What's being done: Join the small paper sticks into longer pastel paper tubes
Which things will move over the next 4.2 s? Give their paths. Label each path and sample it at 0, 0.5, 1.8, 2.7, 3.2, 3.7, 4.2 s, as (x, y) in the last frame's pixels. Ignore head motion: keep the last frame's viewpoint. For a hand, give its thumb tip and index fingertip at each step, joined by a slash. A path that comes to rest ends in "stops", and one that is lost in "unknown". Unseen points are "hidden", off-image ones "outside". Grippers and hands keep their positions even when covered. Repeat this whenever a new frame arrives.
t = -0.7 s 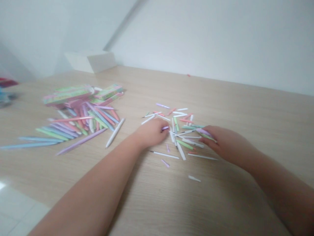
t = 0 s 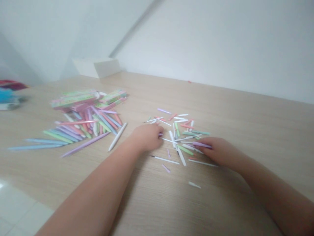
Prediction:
short purple pen tip section: (160, 134) (163, 136) (167, 136) (168, 133) (161, 123) (151, 122) hidden
purple pen barrel: (202, 145) (203, 145) (165, 109) (210, 137) (199, 143) (205, 140) (204, 141)
left hand: (158, 138)/(159, 138) (164, 137)/(163, 139) (167, 137)/(167, 138) (171, 135)/(171, 136) (167, 126)/(166, 130) (151, 129)/(151, 131) (137, 149)/(135, 153)
right hand: (196, 145)/(194, 149) (198, 144)/(194, 146) (163, 112)/(161, 110) (199, 135)/(198, 139) (192, 144)/(189, 144) (194, 140)/(194, 143) (194, 140)/(194, 144)

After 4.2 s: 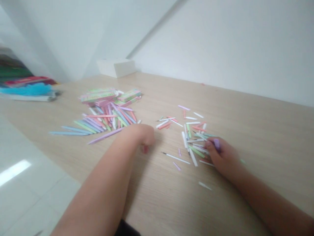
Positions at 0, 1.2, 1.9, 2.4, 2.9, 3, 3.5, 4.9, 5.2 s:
short purple pen tip section: hidden (159, 143) (163, 139) (165, 138) (171, 138) (173, 139) (174, 141) (177, 143) (181, 142)
purple pen barrel: (217, 144) (215, 144) (213, 145) (212, 144) (208, 149) (205, 151) (203, 154) (204, 155) (209, 149)
thin white pen refill: hidden hidden hidden hidden (193, 142) (190, 144) (189, 148) (190, 150) (195, 143)
white pen refill with dark tip: (177, 158) (177, 158) (180, 156) (180, 164) stops
left hand: (151, 144)/(148, 148) (160, 156)/(153, 150) (163, 144)/(159, 145) (164, 143)/(160, 144) (173, 142)/(167, 144) (174, 143)/(167, 145) (175, 148)/(170, 148) (180, 152)/(176, 153) (190, 148)/(182, 151)
right hand: (206, 143)/(205, 146) (206, 143)/(205, 146) (205, 143)/(205, 147) (204, 144)/(205, 149) (202, 150)/(198, 149) (201, 152)/(198, 152) (201, 155)/(196, 153) (201, 156)/(196, 155) (203, 149)/(198, 148)

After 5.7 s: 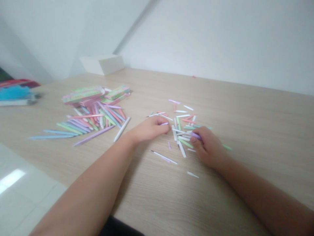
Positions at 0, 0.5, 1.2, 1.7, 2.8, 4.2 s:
short purple pen tip section: (164, 124) (164, 122) (165, 125) (173, 131) (168, 117) (178, 122)
purple pen barrel: (196, 136) (196, 135) (193, 137) (192, 137) (212, 167) (192, 146)
thin white pen refill: (182, 132) (181, 130) (180, 133) hidden (214, 147) (188, 138)
left hand: (170, 129)/(165, 135) (167, 127)/(162, 133) (169, 130)/(162, 135) (184, 131)/(182, 137) (172, 113)/(173, 115) (178, 113)/(178, 113)
right hand: (190, 138)/(190, 137) (192, 136)/(195, 143) (189, 139)/(190, 143) (189, 139)/(186, 139) (208, 172)/(204, 176) (190, 146)/(189, 155)

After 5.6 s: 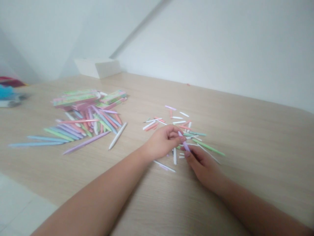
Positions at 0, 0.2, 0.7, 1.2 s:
short purple pen tip section: (182, 138) (183, 139) (177, 144) (167, 133)
purple pen barrel: (187, 148) (188, 148) (189, 156) (186, 144)
left hand: (187, 139)/(183, 137) (188, 141)/(184, 139) (182, 151)/(184, 149) (178, 140)/(175, 138)
right hand: (185, 151)/(181, 151) (187, 150)/(184, 158) (191, 144)/(191, 154) (186, 151)/(188, 149)

